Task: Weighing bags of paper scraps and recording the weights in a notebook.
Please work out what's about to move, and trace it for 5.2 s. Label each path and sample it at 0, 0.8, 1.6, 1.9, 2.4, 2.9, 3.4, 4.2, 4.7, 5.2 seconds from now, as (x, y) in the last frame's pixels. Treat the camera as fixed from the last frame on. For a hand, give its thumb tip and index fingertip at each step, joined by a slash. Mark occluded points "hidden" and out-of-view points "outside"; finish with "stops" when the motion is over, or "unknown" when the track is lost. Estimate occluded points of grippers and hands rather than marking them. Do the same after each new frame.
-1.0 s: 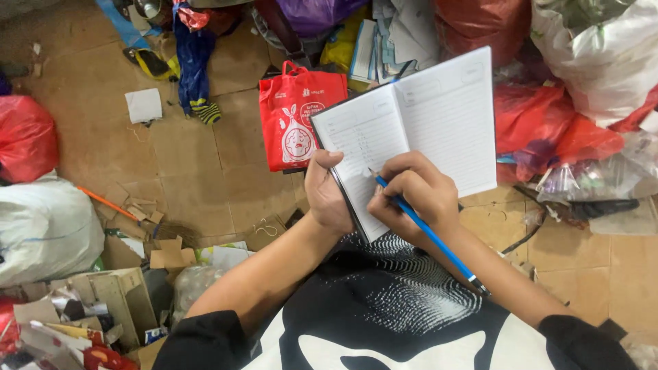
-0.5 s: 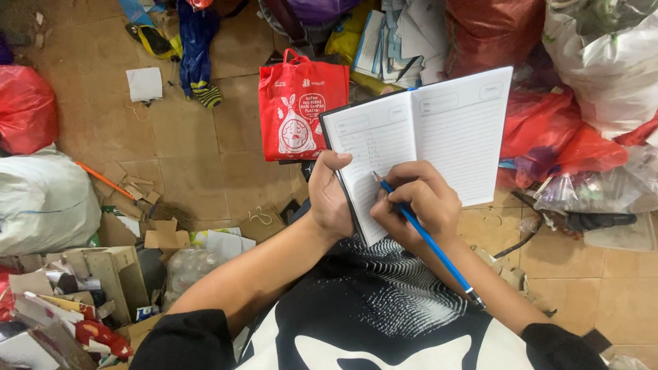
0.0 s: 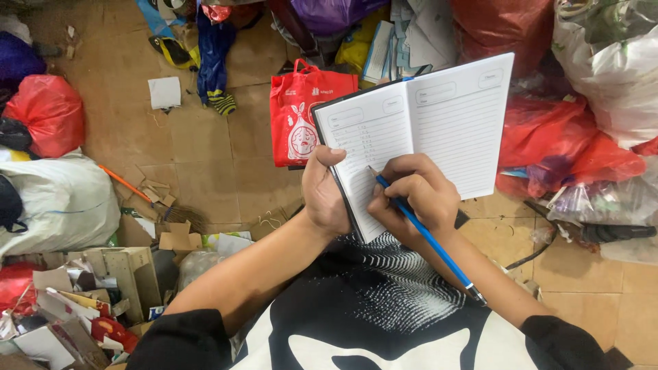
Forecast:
black-covered lined notebook: (413, 142) (415, 139) (407, 140) (406, 137) (390, 141) (356, 136) (295, 147) (311, 170) (456, 107) outside
blue pen: (429, 236) (435, 236) (422, 231) (419, 228) (457, 222) (425, 190) (305, 130) hidden hidden hidden
left hand: (335, 151)/(383, 132) (334, 151)/(381, 131) (332, 156)/(372, 146) (329, 154)/(371, 132) (324, 148)/(366, 127) (304, 138)/(339, 124) (264, 139)/(305, 127) (335, 176)/(321, 122) (427, 217)/(436, 154) (521, 197)/(521, 166)
right hand: (375, 186)/(394, 190) (380, 183)/(396, 190) (373, 182)/(391, 189) (372, 182)/(388, 187) (385, 196)/(402, 193) (377, 205)/(377, 194) (308, 170)/(329, 141) (305, 222)/(328, 177) (455, 135)/(473, 107) outside

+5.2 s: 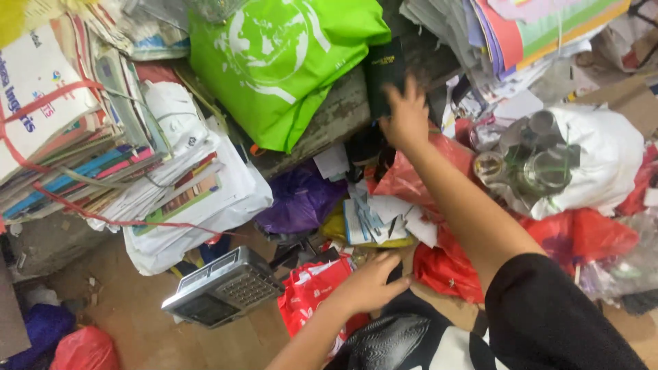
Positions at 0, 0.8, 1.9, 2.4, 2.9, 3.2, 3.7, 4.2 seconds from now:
black-covered lined notebook: (386, 74) (364, 79) hidden hidden hidden hidden hidden hidden
red printed tote bag of paper: (314, 295) (314, 295) (314, 295) (297, 270) (304, 274) (303, 279) (327, 354) (375, 279)
left hand: (410, 284)/(404, 256) (355, 293)/(351, 272) (286, 349)/(287, 342) (285, 345)/(289, 338) (292, 335)/(297, 329) (284, 330)/(292, 327) (283, 303)/(302, 298) (336, 255)/(356, 254)
right hand: (386, 118)/(397, 78) (369, 199)/(355, 173) (291, 273)/(291, 257) (263, 229)/(265, 216) (267, 232)/(271, 231) (260, 252)/(269, 252) (287, 355)/(298, 340) (358, 304)/(364, 305)

